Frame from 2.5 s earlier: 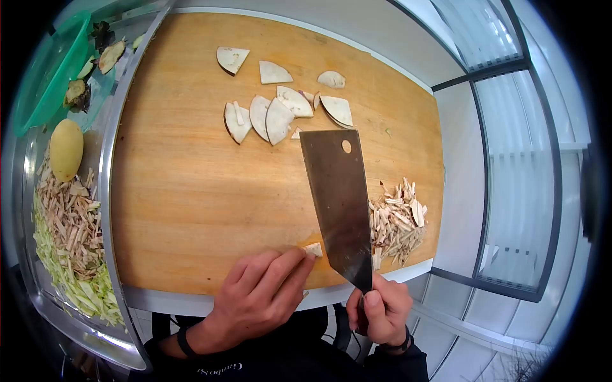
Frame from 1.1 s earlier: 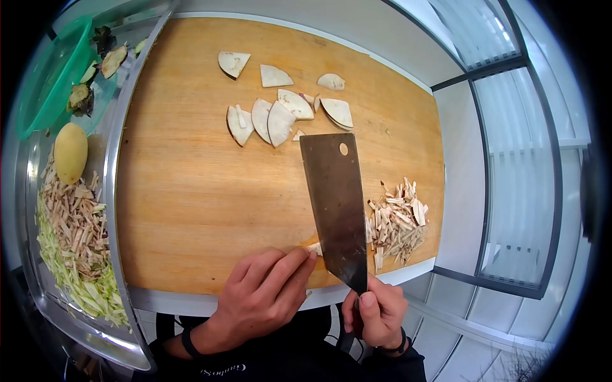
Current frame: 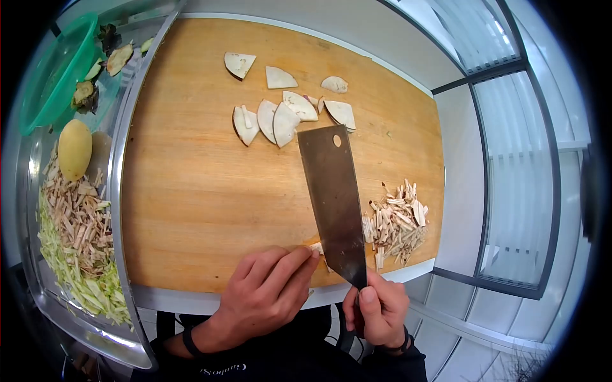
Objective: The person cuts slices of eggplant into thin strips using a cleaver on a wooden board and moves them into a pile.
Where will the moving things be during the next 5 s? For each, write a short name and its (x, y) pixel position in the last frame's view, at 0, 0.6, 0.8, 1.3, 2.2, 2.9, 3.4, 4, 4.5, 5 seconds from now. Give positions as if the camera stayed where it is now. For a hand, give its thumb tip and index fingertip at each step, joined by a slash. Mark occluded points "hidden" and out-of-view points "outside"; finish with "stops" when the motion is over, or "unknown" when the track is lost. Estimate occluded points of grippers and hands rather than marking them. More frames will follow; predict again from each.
cleaver with red handle: (335, 201) (329, 171) (342, 181) (330, 203) (331, 202) (321, 193) (335, 192) (329, 200) (321, 198) (333, 188)
right hand: (359, 289)/(347, 256) (361, 260)/(337, 234) (362, 272)/(347, 239) (355, 291)/(343, 260) (353, 291)/(343, 260) (354, 275)/(333, 254) (357, 282)/(338, 251) (350, 291)/(341, 258) (345, 288)/(335, 255) (351, 283)/(339, 248)

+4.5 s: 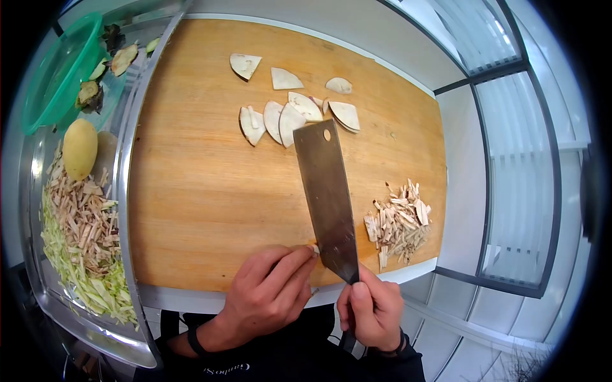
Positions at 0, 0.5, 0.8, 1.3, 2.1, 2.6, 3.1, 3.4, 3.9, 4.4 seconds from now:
cleaver with red handle: (327, 198) (338, 188) (323, 199) (326, 179) (323, 197) (332, 184) (320, 189) (321, 182) (356, 201) (323, 229)
small eggplant piece: (315, 249) (315, 250) (313, 249) (315, 251) (312, 251) (312, 252) (316, 258) (319, 262) (319, 261) (311, 265)
right hand: (350, 286)/(340, 253) (356, 281)/(344, 247) (355, 287)/(337, 258) (343, 269)/(335, 235) (354, 285)/(334, 256) (348, 279)/(339, 242) (350, 279)/(331, 251) (352, 271)/(333, 242) (373, 295)/(351, 266) (361, 304)/(334, 284)

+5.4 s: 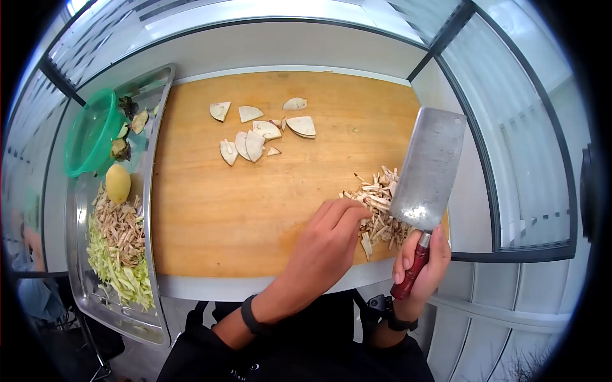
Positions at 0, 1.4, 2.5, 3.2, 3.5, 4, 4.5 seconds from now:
cleaver with red handle: (427, 170) (466, 183) (465, 186) (460, 184) stops
wedge-shaped eggplant slice: hidden hidden hidden hidden (261, 166) (263, 195) (261, 195)
wedge-shaped eggplant slice: (301, 126) hidden hidden (291, 195) (251, 169) hidden hidden
left hand: (358, 224)/(366, 212) (352, 153)/(351, 129) (300, 202)/(301, 194) (298, 203)/(302, 190) (260, 178)/(265, 164) (259, 208)/(257, 200) (236, 189)/(231, 184)
right hand: (442, 228)/(417, 217) (472, 238)/(451, 263) (474, 235)/(453, 264) (469, 232)/(451, 250) (469, 235)/(450, 227) (468, 232)/(450, 252) (468, 232)/(450, 242)

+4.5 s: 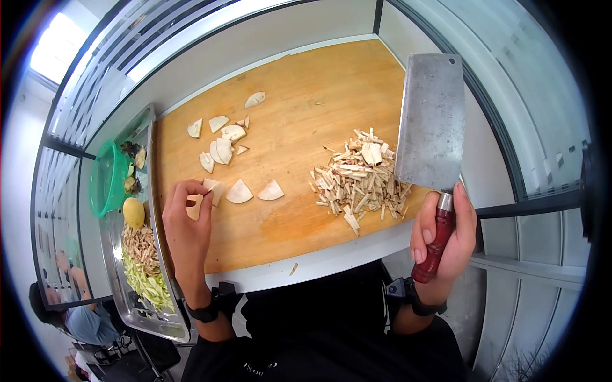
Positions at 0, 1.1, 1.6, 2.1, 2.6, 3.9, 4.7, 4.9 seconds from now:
cleaver with red handle: (431, 124) (432, 124) (428, 124) (425, 124) (410, 125) (306, 176) (313, 200) (297, 189)
wedge-shaped eggplant slice: (272, 191) (272, 191) (274, 185) (293, 232) (287, 233) (283, 231) stops
left hand: (209, 193)/(202, 190) (254, 217)/(247, 215) (272, 191)/(267, 188) (292, 246)/(290, 245) (286, 265)/(279, 263) (275, 262)/(285, 245) (274, 261)/(279, 242) (273, 261)/(278, 241)
right hand: (465, 183)/(437, 201) (464, 183)/(439, 212) (461, 183)/(429, 190) (460, 183)/(434, 208) (445, 196)/(409, 188) (302, 252)/(307, 242) (312, 277)/(315, 254) (306, 260)/(309, 235)

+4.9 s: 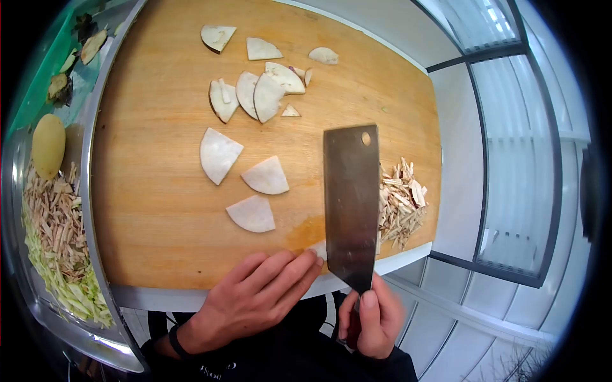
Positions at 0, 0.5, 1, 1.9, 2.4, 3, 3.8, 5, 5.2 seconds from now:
cleaver with red handle: (352, 203) (360, 192) (347, 217) (358, 193) (345, 206) (361, 198) (345, 200) (336, 200) (360, 196)
right hand: (362, 293)/(352, 260) (379, 287)/(360, 255) (363, 305)/(353, 271) (377, 286)/(353, 259) (364, 295)/(351, 261) (371, 292)/(359, 257) (365, 288)/(352, 255) (356, 291)/(350, 257) (372, 283)/(364, 250)

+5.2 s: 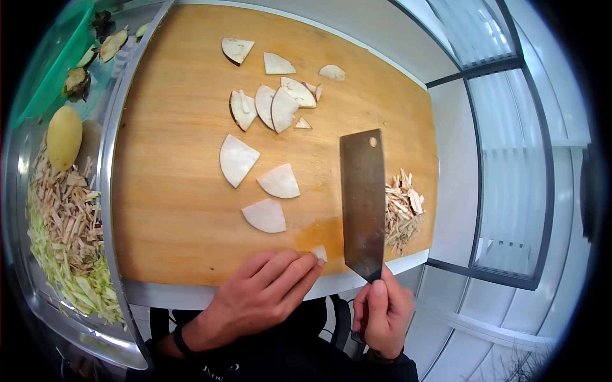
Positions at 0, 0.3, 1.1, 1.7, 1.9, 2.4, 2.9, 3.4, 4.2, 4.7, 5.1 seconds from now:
cleaver with red handle: (363, 202) (342, 215) (338, 217) (363, 208) (341, 216) (336, 215) (355, 209) (369, 207) (356, 206) (353, 213) (351, 210)
wedge-shaped eggplant slice: (319, 253) (320, 253) (318, 253) (318, 254) (318, 254) (317, 253) (335, 246) stops
left hand: (297, 281)/(315, 264) (301, 286)/(314, 263) (295, 280)/(313, 264) (294, 279)/(312, 264) (295, 279)/(313, 264) (294, 280)/(312, 264) (306, 284)/(326, 262) (312, 279)/(329, 255) (309, 285)/(325, 258) stops
right hand: (374, 281)/(367, 252) (367, 298)/(349, 272) (363, 299)/(347, 270) (370, 286)/(365, 257) (366, 300)/(350, 274) (355, 298)/(350, 268) (370, 288)/(364, 259) (380, 282)/(372, 256) (371, 285)/(366, 256) (370, 291)/(362, 262) (368, 289)/(363, 260)

